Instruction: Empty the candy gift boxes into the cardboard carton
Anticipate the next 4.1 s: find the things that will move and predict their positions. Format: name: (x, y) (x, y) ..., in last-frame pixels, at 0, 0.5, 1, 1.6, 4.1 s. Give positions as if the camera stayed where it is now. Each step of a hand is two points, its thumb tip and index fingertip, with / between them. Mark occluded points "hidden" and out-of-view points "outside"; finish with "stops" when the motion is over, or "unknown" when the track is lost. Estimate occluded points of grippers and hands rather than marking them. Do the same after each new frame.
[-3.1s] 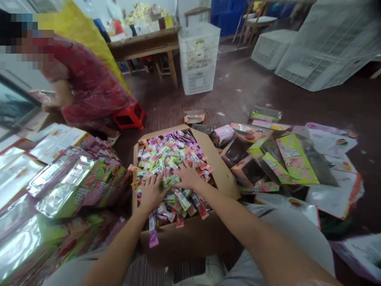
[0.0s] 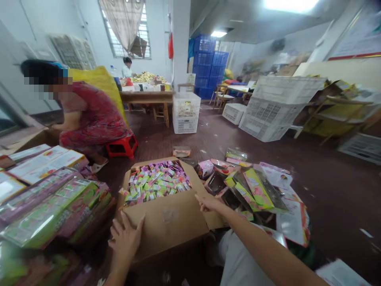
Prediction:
left hand: (141, 215)/(121, 214) (142, 226)/(126, 220) (142, 227)/(127, 221) (121, 212)/(109, 211) (108, 238)/(107, 235)

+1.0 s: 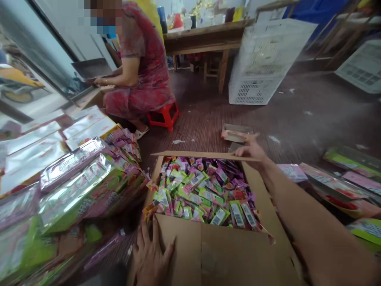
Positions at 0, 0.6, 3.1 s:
brown cardboard carton of candy: (208, 216) (208, 226) (202, 228)
left hand: (168, 235)/(152, 218) (144, 217)/(133, 204) (114, 276)/(115, 265)
right hand: (247, 132)/(234, 153) (191, 196)/(198, 180) (207, 196)/(209, 182)

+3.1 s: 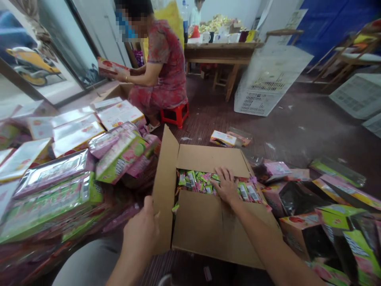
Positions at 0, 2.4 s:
brown cardboard carton of candy: (211, 199) (231, 206)
left hand: (154, 213)/(154, 208) (198, 197)/(193, 181)
right hand: (215, 179)/(216, 170) (356, 245)/(329, 250)

